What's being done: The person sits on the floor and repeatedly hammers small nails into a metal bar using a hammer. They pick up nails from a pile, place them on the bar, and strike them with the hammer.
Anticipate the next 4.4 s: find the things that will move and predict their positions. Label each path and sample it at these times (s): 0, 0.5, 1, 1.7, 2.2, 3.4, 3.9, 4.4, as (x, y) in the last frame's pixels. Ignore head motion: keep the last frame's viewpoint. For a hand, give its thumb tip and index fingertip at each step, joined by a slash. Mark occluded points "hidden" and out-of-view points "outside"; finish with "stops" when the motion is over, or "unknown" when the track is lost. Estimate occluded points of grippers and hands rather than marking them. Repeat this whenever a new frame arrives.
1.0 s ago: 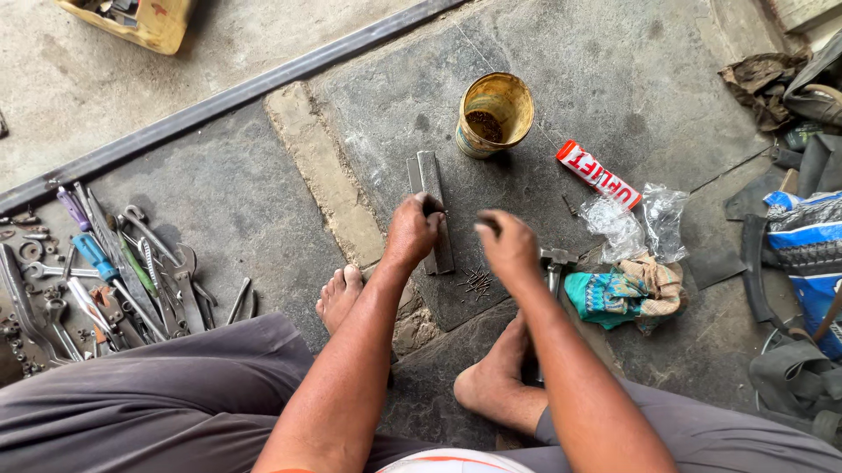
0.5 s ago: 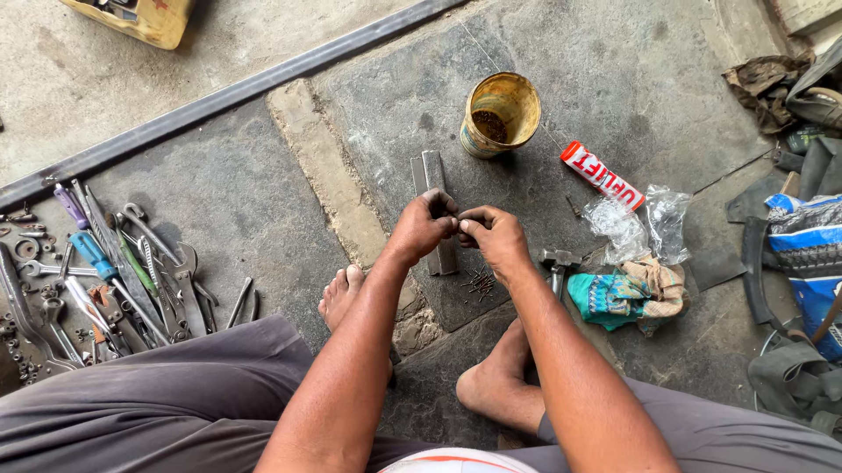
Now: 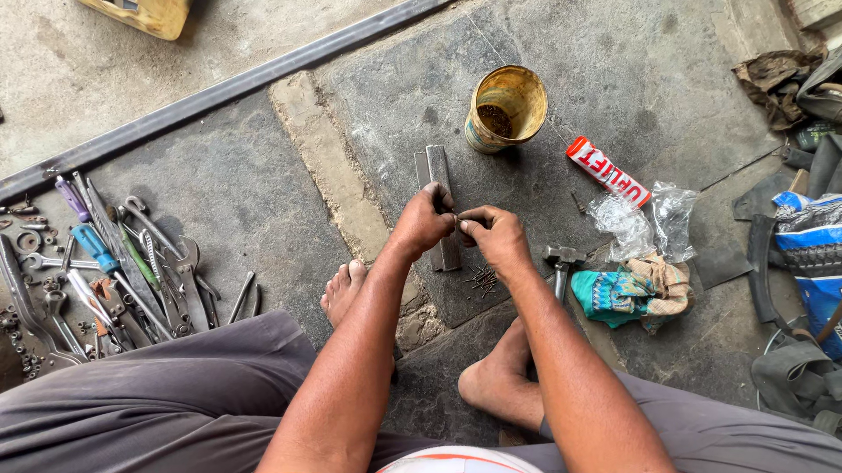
grey metal bar: (438, 209) (438, 209) (438, 209) (438, 209) (433, 218) (414, 195) (415, 182) (414, 183)
small nail: (457, 219) (466, 219) (517, 111) hidden hidden hidden hidden hidden
left hand: (454, 218)/(448, 205) (457, 221)/(449, 208) (471, 237)/(473, 236) (487, 297)/(484, 302) (359, 180)/(359, 181) (343, 138)/(340, 145) (391, 150)/(387, 166) (434, 204)/(402, 189)
right hand: (464, 224)/(462, 218) (478, 212)/(475, 209) (523, 114)/(521, 104) (464, 145)/(471, 141) (420, 220)/(443, 207) (404, 195)/(422, 185) (508, 208)/(508, 196) (490, 212)/(494, 204)

